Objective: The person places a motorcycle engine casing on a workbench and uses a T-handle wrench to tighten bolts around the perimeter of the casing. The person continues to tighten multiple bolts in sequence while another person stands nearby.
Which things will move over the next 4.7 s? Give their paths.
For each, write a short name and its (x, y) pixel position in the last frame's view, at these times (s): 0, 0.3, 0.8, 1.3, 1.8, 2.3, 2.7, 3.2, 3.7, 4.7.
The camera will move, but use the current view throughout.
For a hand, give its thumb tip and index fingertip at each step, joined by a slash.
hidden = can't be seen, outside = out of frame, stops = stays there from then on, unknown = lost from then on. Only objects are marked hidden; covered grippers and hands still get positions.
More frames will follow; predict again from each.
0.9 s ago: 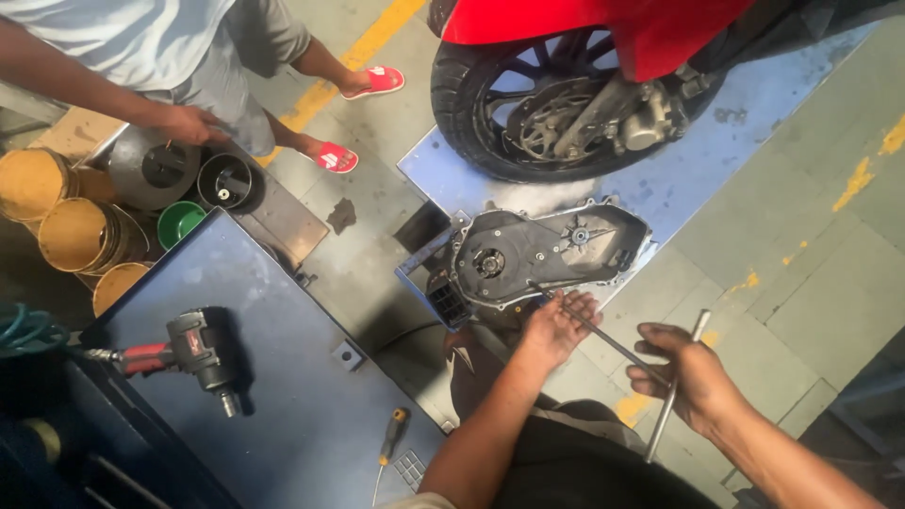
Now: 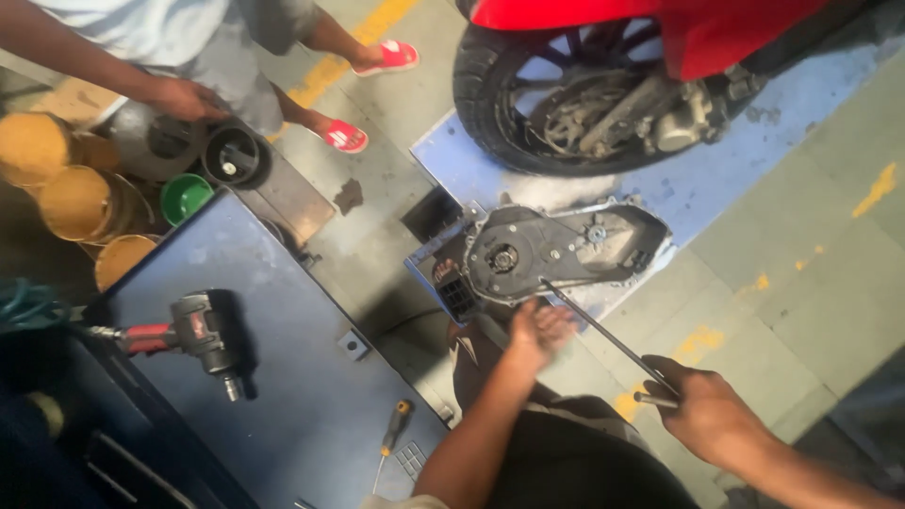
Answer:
metal T-handle wrench: (622, 348) (629, 347) (649, 362) (632, 344) (630, 342) (645, 355) (646, 355) (636, 347) (624, 336) (662, 313)
left hand: (534, 297)/(552, 303) (517, 295)/(523, 293) (549, 295)/(570, 303) (580, 288)/(581, 298) (580, 289)/(573, 300) (584, 291)/(577, 302) (577, 283)/(569, 298) (580, 287)/(571, 297) (578, 286)/(571, 294) (612, 252)/(611, 260)
right hand: (666, 400)/(648, 350) (666, 403)/(645, 348) (686, 374)/(663, 369) (662, 378)/(659, 347) (681, 387)/(646, 336) (691, 376)/(717, 329) (659, 429)/(619, 365) (663, 367)/(678, 386) (666, 386)/(636, 340) (695, 349)/(696, 334)

